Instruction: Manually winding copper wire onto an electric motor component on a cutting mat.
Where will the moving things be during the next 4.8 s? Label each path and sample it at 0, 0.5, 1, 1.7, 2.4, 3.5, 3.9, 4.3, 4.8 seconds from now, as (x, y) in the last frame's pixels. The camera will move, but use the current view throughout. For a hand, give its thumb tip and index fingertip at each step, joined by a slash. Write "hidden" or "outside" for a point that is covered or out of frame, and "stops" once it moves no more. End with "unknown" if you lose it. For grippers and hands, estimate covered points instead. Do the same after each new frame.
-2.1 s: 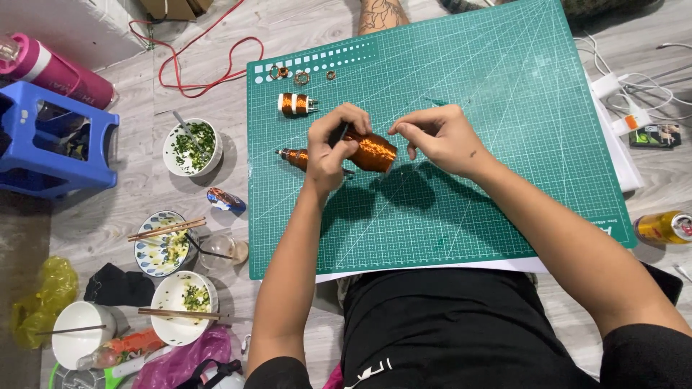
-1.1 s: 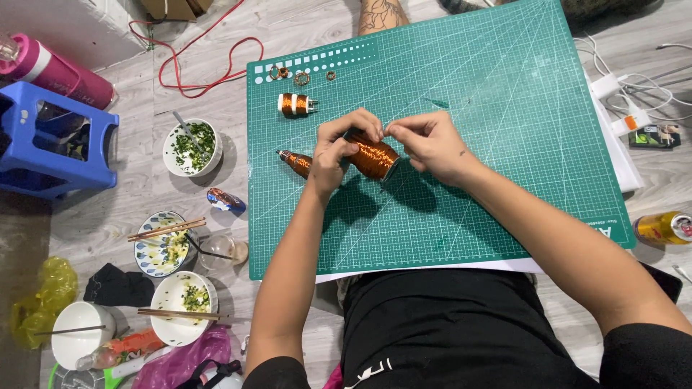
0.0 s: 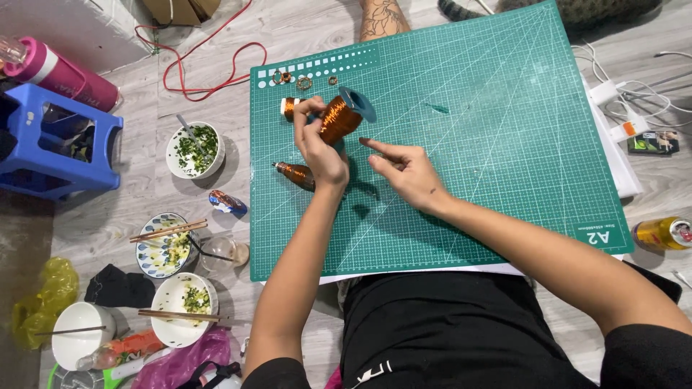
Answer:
blue spool of copper wire: (342, 117) (379, 154) (366, 136) (360, 173) (371, 120) (323, 150) (273, 162) (241, 192) (252, 209)
left hand: (322, 120)/(325, 107) (370, 142)/(378, 139) (346, 130)/(354, 118) (353, 156)/(367, 154) (385, 130)/(364, 87) (350, 167)/(320, 122) (305, 175)/(276, 143) (275, 199)/(240, 164) (284, 220)/(250, 179)
right hand: (373, 158)/(365, 143) (394, 134)/(385, 135) (389, 141)/(383, 150) (387, 149)/(373, 141) (386, 126)/(383, 118) (349, 147)/(336, 135) (330, 155)/(308, 152) (322, 133)/(293, 126) (306, 157)/(278, 173)

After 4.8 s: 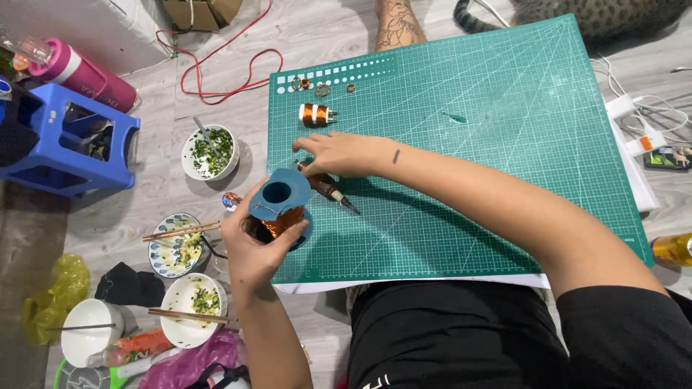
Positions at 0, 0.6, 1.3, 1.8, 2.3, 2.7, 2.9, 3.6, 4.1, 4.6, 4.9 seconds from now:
blue spool of copper wire: (281, 210) (289, 198) (225, 186) (349, 160) (393, 139) (391, 140) (395, 137) (410, 150) (420, 180) (403, 174) (377, 139)
copper-wound motor rotor with long shaft: (323, 185) (348, 162) (529, 55) (545, 61) stops
left hand: (311, 223)/(280, 180) (315, 213)/(285, 171) (255, 200)/(215, 151) (362, 194)/(361, 131) (406, 162)/(396, 118) (403, 155)/(385, 122) (407, 152)/(391, 120) (401, 138)/(412, 122) (409, 172)/(419, 157) (386, 154)/(404, 148) (346, 127)/(363, 125)
right hand: (330, 161)/(302, 175) (365, 138)/(356, 137) (564, 59)/(553, 41) (505, 81)/(500, 21) (426, 153)/(408, 158) (427, 163)/(419, 161) (429, 163)/(424, 159) (435, 148)/(424, 145) (436, 140)/(426, 148) (431, 142)/(425, 148) (425, 159)/(419, 163)

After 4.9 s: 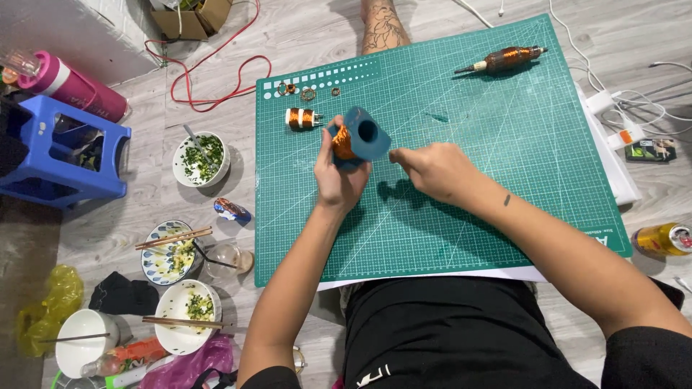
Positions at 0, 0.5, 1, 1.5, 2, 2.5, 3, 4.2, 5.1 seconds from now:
blue spool of copper wire: (356, 138) (369, 139) (392, 174) (380, 143) (394, 144) (381, 155) (372, 155) (366, 158) (372, 159)
left hand: (325, 128)/(341, 125) (358, 128)/(352, 125) (383, 158)/(387, 155) (349, 123)/(375, 132) (413, 162)/(396, 137) (405, 163)/(398, 144) (395, 151)/(389, 143) (395, 156)/(385, 149) (396, 169)/(388, 159)
right hand: (405, 157)/(399, 161) (405, 158)/(387, 153) (410, 143)/(404, 149) (405, 143)/(404, 152) (412, 135)/(420, 154) (410, 144)/(409, 147) (406, 147)/(406, 151) (401, 160)/(395, 160) (403, 164)/(398, 157)

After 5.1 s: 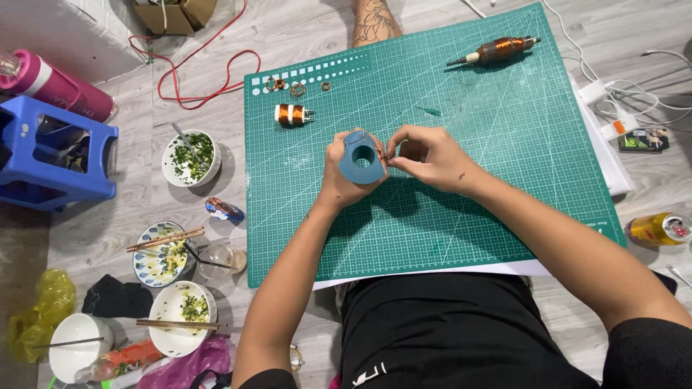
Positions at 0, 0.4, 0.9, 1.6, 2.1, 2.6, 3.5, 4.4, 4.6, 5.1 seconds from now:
blue spool of copper wire: (362, 157) (364, 151) (358, 147) (353, 137) (349, 128) (371, 157) (366, 139) (346, 121) (331, 107) (377, 132)
left hand: (386, 166)/(379, 156) (386, 164)/(383, 149) (378, 156)/(375, 145) (377, 137)/(362, 128) (361, 126)/(345, 107) (365, 145)/(382, 126) (362, 135)/(367, 112) (369, 130)/(353, 103) (349, 110)/(328, 95) (387, 135)/(392, 107)
right hand: (394, 160)/(388, 154) (392, 160)/(385, 144) (392, 167)/(383, 143) (397, 151)/(393, 149) (380, 174)/(376, 172) (395, 150)/(388, 145) (395, 157)/(398, 156) (403, 145)/(394, 146) (386, 152)/(377, 152) (410, 139)/(397, 137)

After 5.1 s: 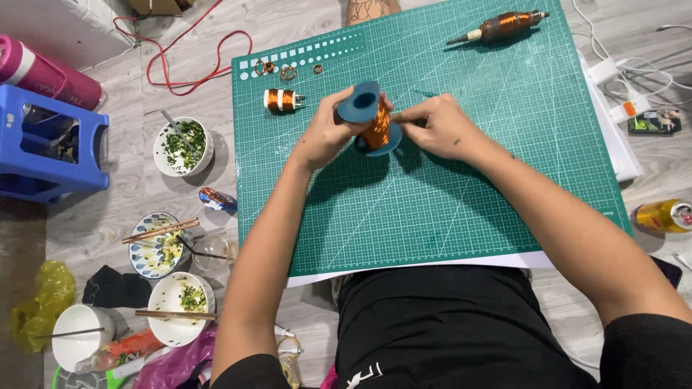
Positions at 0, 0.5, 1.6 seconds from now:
blue spool of copper wire: (370, 120) (363, 128) (370, 92)
left hand: (380, 123)/(385, 93) (374, 139)/(369, 106) (378, 96)/(382, 70)
right hand: (406, 127)/(392, 125) (415, 118)/(409, 114) (403, 95)/(396, 91)

